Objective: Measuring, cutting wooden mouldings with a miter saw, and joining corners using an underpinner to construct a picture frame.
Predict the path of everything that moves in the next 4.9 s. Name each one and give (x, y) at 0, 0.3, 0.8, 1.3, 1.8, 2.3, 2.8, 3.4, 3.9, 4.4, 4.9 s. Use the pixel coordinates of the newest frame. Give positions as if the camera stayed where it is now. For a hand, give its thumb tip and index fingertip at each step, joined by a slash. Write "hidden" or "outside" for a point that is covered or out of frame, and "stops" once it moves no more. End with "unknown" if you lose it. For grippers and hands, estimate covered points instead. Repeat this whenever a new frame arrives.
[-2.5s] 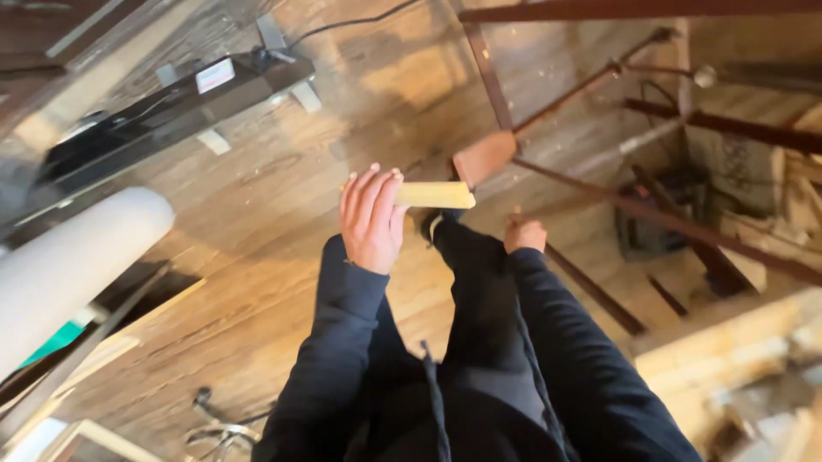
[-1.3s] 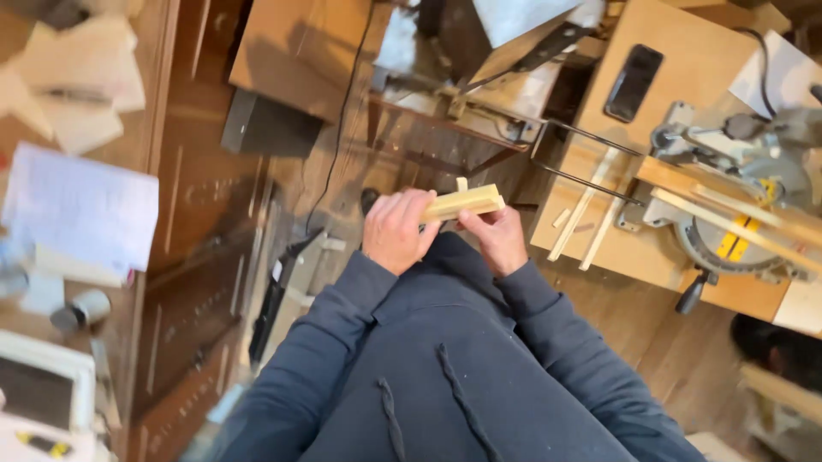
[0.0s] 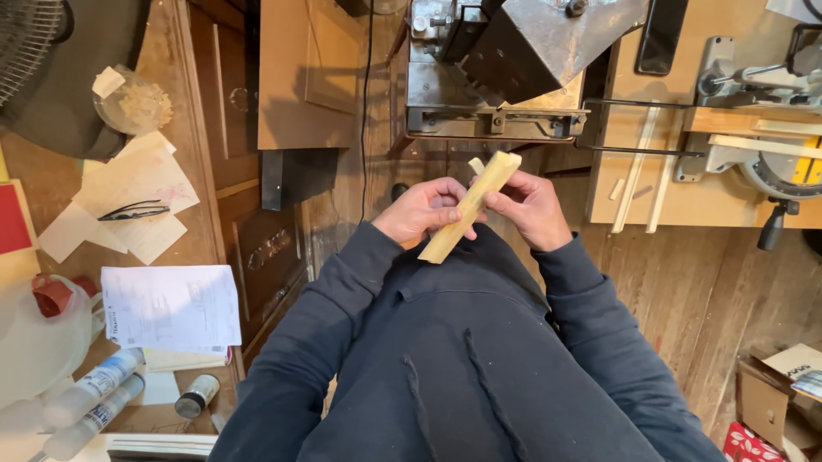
short rebated wooden moulding: (470, 208) (466, 196) (484, 176) (481, 200) (425, 161) (444, 168) (457, 199) (441, 193) (448, 193) (430, 185) (434, 88)
thin wooden support strip: (478, 167) (497, 190) (494, 148) (488, 156) (481, 164) (485, 178) (478, 178) (505, 175) (491, 187) (450, 181) hidden
left hand: (460, 210)/(466, 205) (452, 194)/(463, 188) (485, 206)/(467, 188) (469, 160)/(463, 128) (365, 129)/(364, 120) (395, 135)/(390, 126) (462, 206)/(463, 186) (464, 214)/(465, 190) (471, 212)/(479, 178) (455, 200)/(466, 166) (429, 89)/(432, 71)
right hand: (488, 197)/(481, 182) (498, 189)/(492, 173) (490, 184)/(486, 159) (478, 181)/(473, 166) (484, 197)/(477, 181) (482, 202)/(486, 191) (496, 203)/(482, 186) (523, 183)/(523, 168) (514, 188)/(511, 176) (499, 195)/(504, 168) (450, 190)/(448, 172)

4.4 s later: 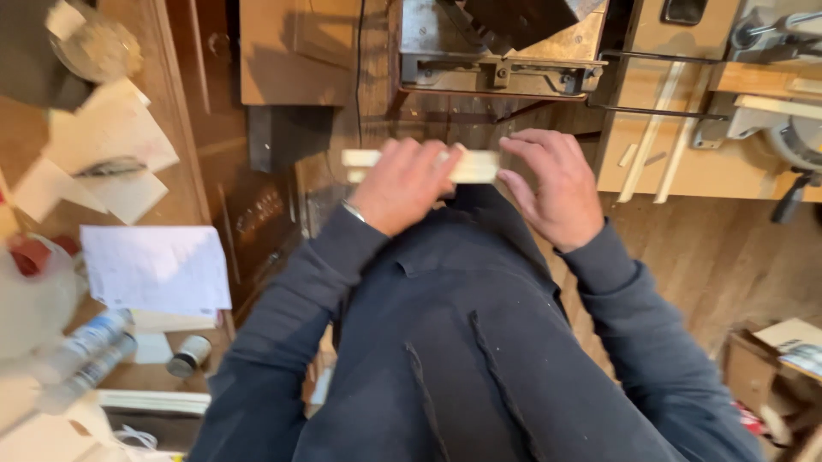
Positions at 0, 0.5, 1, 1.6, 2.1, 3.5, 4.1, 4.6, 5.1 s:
short rebated wooden moulding: (421, 166) (429, 50) (420, 78) (354, 83) (348, 90) (366, 79) (388, 64) (420, 64) (422, 63)
left hand: (449, 182)/(461, 145) (422, 52)/(426, 30) (422, 76)/(424, 61) (312, 105)/(307, 75) (322, 89)/(320, 83) (333, 82)/(330, 68) (384, 72)/(396, 60) (401, 79)/(413, 63) (404, 74)/(414, 62)
right hand: (497, 178)/(502, 147) (443, 171)/(440, 151) (412, 115)/(425, 59) (400, 104)/(400, 87) (382, 103)/(371, 96) (394, 111)/(390, 76) (400, 92)/(397, 62) (415, 88)/(425, 55) (421, 89)/(428, 49)

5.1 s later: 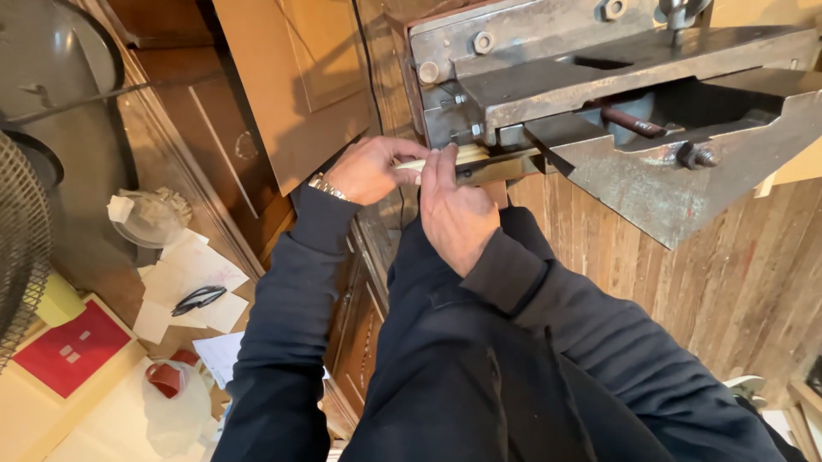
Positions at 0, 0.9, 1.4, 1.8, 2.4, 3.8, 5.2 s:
short rebated wooden moulding: (439, 160) (426, 162) (435, 164) (436, 165) (436, 166) (438, 165) (425, 150)
left hand: (421, 175)/(429, 154) (394, 182)/(386, 165) (390, 181)/(405, 163) (392, 182)/(407, 163) (392, 182)/(406, 164) (401, 182)/(396, 174) (400, 169)/(399, 160)

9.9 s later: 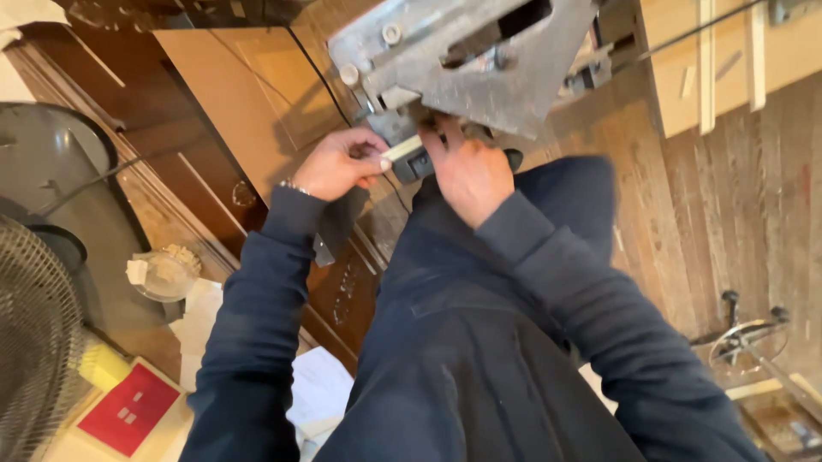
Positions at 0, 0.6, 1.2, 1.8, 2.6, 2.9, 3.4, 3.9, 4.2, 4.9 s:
short rebated wooden moulding: (410, 146) (313, 216) (347, 240) (350, 236) (638, 240) (686, 197) (700, 150) (706, 139) (693, 141) (744, 129)
thin wooden support strip: hidden hidden hidden hidden hidden (727, 215) hidden hidden hidden (742, 17)
left hand: (387, 164)/(386, 159) (283, 250)/(291, 239) (350, 278)/(368, 260) (357, 283)/(381, 268) (585, 279)/(592, 263) (647, 230)/(649, 222) (685, 195)/(684, 186) (699, 187)/(694, 180) (687, 191)/(682, 184) (730, 174)/(727, 159)
right hand: (446, 164)/(428, 128) (435, 172)/(414, 154) (452, 165)/(447, 161) (467, 170)/(468, 167) (610, 264)/(592, 256) (670, 226)/(650, 216) (754, 121)/(758, 122) (688, 78)/(692, 81) (738, 46)/(749, 51) (719, 102)/(715, 114)

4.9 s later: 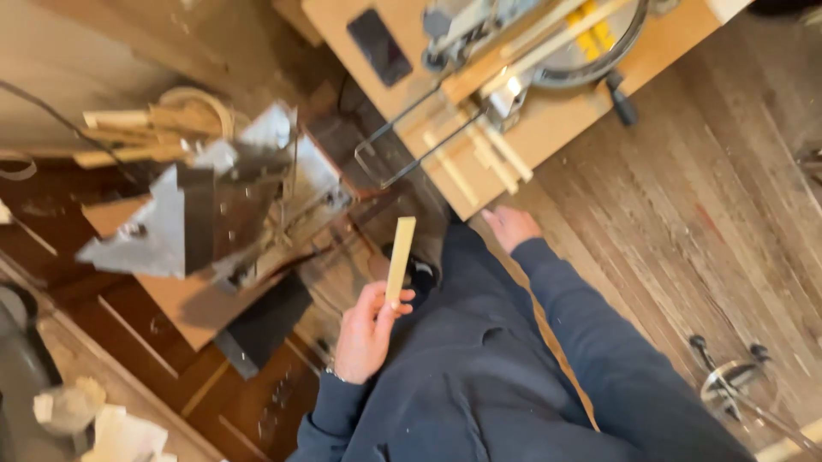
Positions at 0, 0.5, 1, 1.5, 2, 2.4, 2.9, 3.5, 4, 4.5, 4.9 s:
short rebated wooden moulding: (399, 262) (540, 183) (557, 142) (570, 141) (578, 122) (553, 100) (526, 97) (522, 88) (551, 7) (516, 95) (476, 138)
left hand: (393, 300)/(397, 286) (518, 209)/(520, 195) (546, 167)/(541, 156) (562, 173)/(559, 158) (566, 156)/(555, 144) (551, 138)/(550, 131) (540, 134)/(538, 126) (536, 123)/(525, 117) (506, 66)/(510, 40) (528, 146)/(515, 135) (488, 196)/(486, 182)
right hand: (487, 213)/(497, 220) (716, 19)/(719, 33) outside outside outside outside outside outside outside outside outside

